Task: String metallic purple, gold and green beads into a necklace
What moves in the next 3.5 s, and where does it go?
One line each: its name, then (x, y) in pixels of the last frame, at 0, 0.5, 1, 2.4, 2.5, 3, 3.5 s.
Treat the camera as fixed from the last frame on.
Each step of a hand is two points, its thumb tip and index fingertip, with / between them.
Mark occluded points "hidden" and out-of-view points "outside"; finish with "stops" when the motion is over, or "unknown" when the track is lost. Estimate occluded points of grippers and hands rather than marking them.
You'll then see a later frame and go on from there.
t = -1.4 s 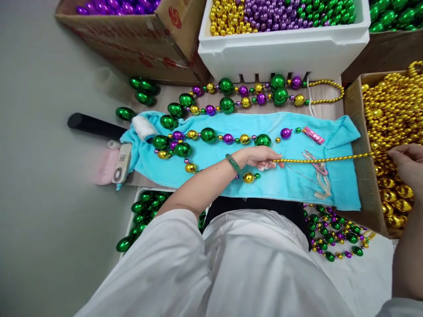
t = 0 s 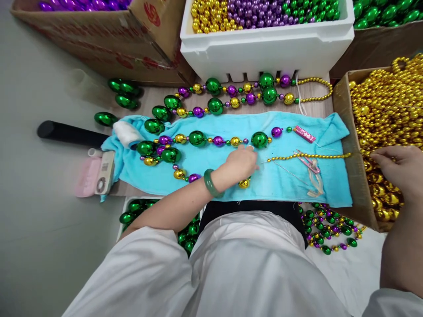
small gold bead strand: (309, 157) (295, 160) (281, 164) (280, 174) (270, 175) (261, 175) (264, 175)
unfinished green, purple and gold bead necklace: (185, 154) (185, 154) (185, 154) (176, 161) stops
left hand: (257, 168)/(252, 162) (362, 154)/(364, 159) (311, 154)/(307, 160) (214, 170)/(214, 172) (208, 169)/(208, 172) (218, 174)/(222, 171) (214, 175)/(215, 171)
right hand: (374, 157)/(373, 158) (384, 149)/(380, 151) outside (335, 183)/(335, 182) (318, 185)/(321, 187) (307, 181)/(307, 181) (308, 183)/(309, 182)

